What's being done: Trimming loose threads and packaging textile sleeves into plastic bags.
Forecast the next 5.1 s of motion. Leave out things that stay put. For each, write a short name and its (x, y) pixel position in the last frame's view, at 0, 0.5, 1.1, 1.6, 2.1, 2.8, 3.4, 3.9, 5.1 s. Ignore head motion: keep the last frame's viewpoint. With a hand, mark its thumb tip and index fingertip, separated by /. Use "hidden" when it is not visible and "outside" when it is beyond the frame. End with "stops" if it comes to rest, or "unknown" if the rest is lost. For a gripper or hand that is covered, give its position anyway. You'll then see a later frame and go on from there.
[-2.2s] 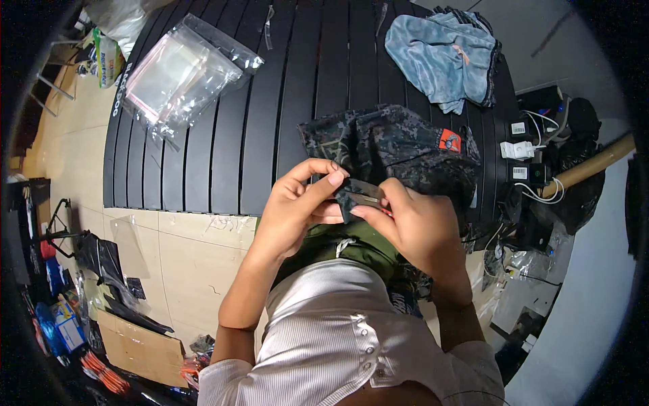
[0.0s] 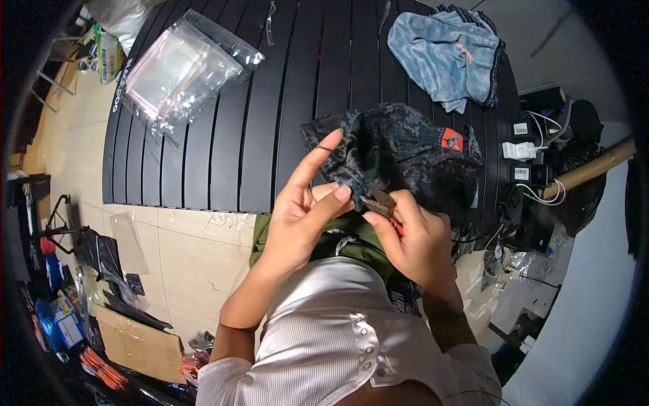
camouflage sleeves with orange patch: (396, 150) (397, 152) (396, 152) (398, 154) (399, 154) (400, 154) (401, 152) (403, 155) (404, 161)
red thread snips: (390, 213) (392, 218) (404, 210) (393, 214) (389, 212) (395, 216) (415, 226) (393, 211) (455, 197)
left hand: (346, 190)/(330, 138) (349, 194)/(335, 142) (348, 193)/(344, 147) (353, 195)/(352, 156) (353, 189)/(359, 163) (353, 191)/(358, 159) (356, 209)/(347, 143) (365, 215)/(346, 134) (307, 175)/(307, 142)
right hand: (371, 218)/(386, 207) (373, 223)/(391, 211) (382, 216)/(395, 207) (378, 225)/(399, 210) (373, 225)/(399, 210) (372, 234)/(403, 219) (381, 229)/(400, 210) (364, 219)/(395, 205) (445, 179)/(450, 183)

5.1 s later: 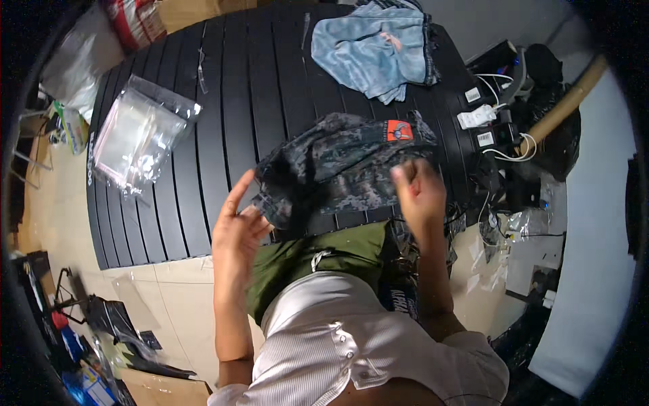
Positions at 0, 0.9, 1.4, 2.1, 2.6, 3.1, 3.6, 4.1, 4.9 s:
camouflage sleeves with orange patch: (347, 167) (345, 170) (341, 177) (308, 134) (303, 137) (303, 162) (255, 198) (246, 184) (298, 165)
red thread snips: (416, 187) (454, 149) (464, 172) (461, 166) (460, 161) stops
left hand: (255, 207)/(252, 175) (261, 220)/(247, 183) (267, 226)/(247, 184) (133, 178)/(114, 143) (369, 248)/(370, 217) (256, 269)/(265, 258) (143, 257)/(159, 248) (148, 226)/(156, 237) (122, 225)/(124, 196)
right hand: (400, 172)/(408, 174) (447, 146)/(459, 143) (435, 146)/(444, 146) (527, 164)/(515, 141) (375, 216)/(356, 206) (399, 276)/(376, 266) (217, 96)/(226, 86) (335, 75)/(339, 78) (467, 112)/(463, 100)

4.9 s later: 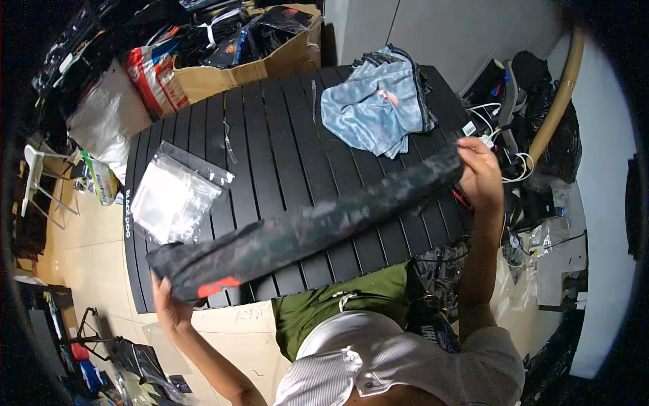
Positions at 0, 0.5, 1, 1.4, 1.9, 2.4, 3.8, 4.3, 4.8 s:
camouflage sleeves with orange patch: (319, 225) (316, 237) (292, 205) (278, 209) (303, 190) (318, 173) (322, 216) (319, 210) (318, 210)
left hand: (170, 277)/(168, 253) (205, 244)/(214, 251) (138, 237)/(141, 241) (148, 250)/(147, 238) (128, 234)/(128, 228) (139, 189)/(143, 198) (207, 224)/(208, 228) (202, 212)/(202, 221) (246, 225)/(235, 206)
right hand: (455, 152)/(449, 142) (405, 179)/(399, 173) (438, 148)/(427, 140) (437, 143)/(434, 132) (468, 129)/(466, 127) (459, 128)/(453, 122) (411, 167)/(413, 159) (407, 158)/(409, 155) (385, 184)/(383, 163)

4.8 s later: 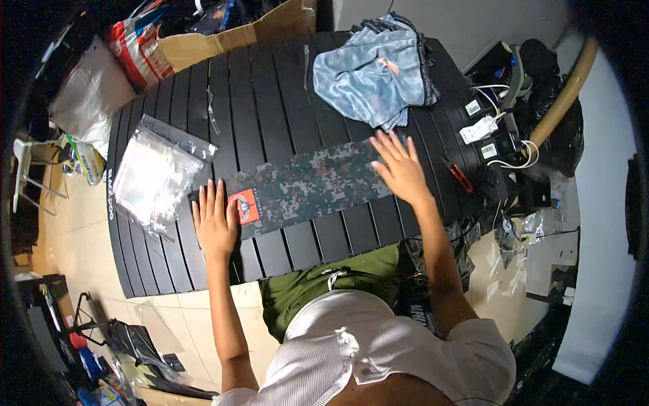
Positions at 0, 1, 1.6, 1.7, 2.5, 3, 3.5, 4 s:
camouflage sleeves with orange patch: (307, 185) (286, 193) (333, 186) (339, 188) (315, 203) (280, 216) (277, 216) (273, 218)
left hand: (230, 201)/(219, 182) (369, 156)/(374, 159) (207, 210)/(221, 199) (217, 215)/(227, 208) (201, 228)/(198, 218) (283, 204)/(289, 205) (243, 226)/(241, 207) (232, 237)/(210, 216)
right hand: (380, 160)/(379, 137) (353, 240)/(338, 223) (447, 169)/(426, 150) (439, 172)/(420, 156) (435, 168)/(419, 157) (297, 255)/(298, 211) (341, 222)/(348, 184) (336, 217)/(339, 184)

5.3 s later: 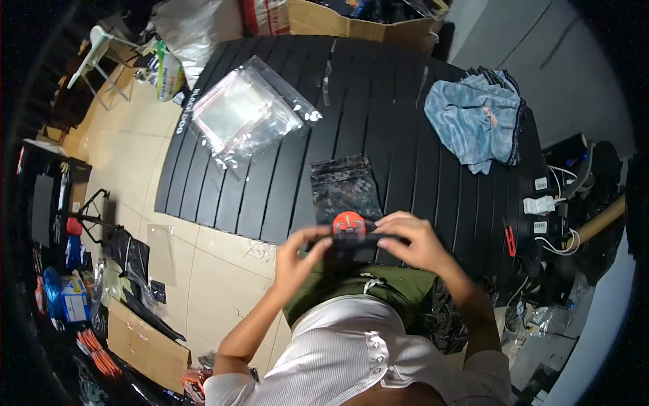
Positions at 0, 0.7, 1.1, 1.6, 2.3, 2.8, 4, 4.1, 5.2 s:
camouflage sleeves with orange patch: (346, 203) (349, 179) (352, 192) (364, 163) (356, 178) stops
left hand: (326, 243)/(324, 233) (317, 155)/(311, 154) (328, 172)/(322, 160) (330, 189)/(330, 174) (332, 211)/(330, 206) (250, 165)/(247, 150) (228, 150)/(226, 141) (229, 150)/(226, 142) (291, 122)/(299, 121)
right hand: (383, 244)/(383, 234) (366, 147)/(373, 147) (356, 177)/(351, 154) (393, 188)/(389, 176) (378, 214)/(370, 207) (345, 214)/(340, 208) (244, 144)/(246, 140) (245, 141)/(250, 134) (399, 133)/(389, 107)

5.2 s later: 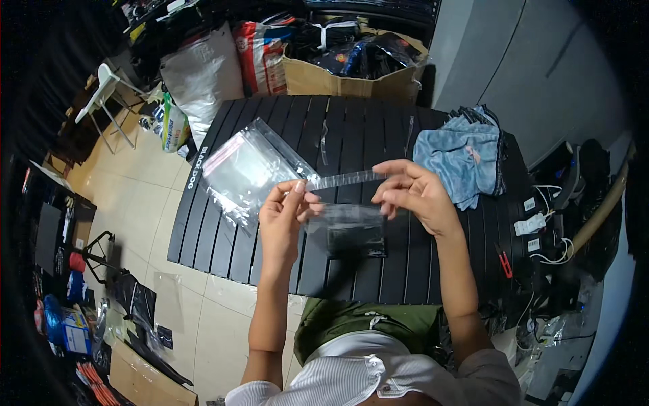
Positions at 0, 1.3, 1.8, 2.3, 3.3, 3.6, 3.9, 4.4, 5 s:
camouflage sleeves with orange patch: (356, 233) (356, 233) (356, 233) (357, 225) (357, 213) (354, 197) (382, 218) (375, 245) (385, 252)
single clear plastic bag: (345, 206) (367, 218) (345, 220) (314, 215) (308, 186) (312, 184) (307, 184) (336, 198) (353, 209)
left hand: (297, 186)/(304, 184) (311, 194)/(310, 190) (327, 230)/(329, 218) (292, 199)/(290, 184) (312, 197)/(316, 189) (313, 197)/(316, 189) (312, 201)/(316, 191) (343, 217)/(352, 197) (342, 232)/(358, 206)
right hand: (388, 189)/(378, 167) (387, 207)/(387, 200) (344, 274)/(343, 256) (328, 247)/(318, 234) (365, 222)/(364, 230) (363, 200)/(370, 206) (398, 219)/(392, 217) (401, 240)/(383, 239) (408, 242)/(394, 246)

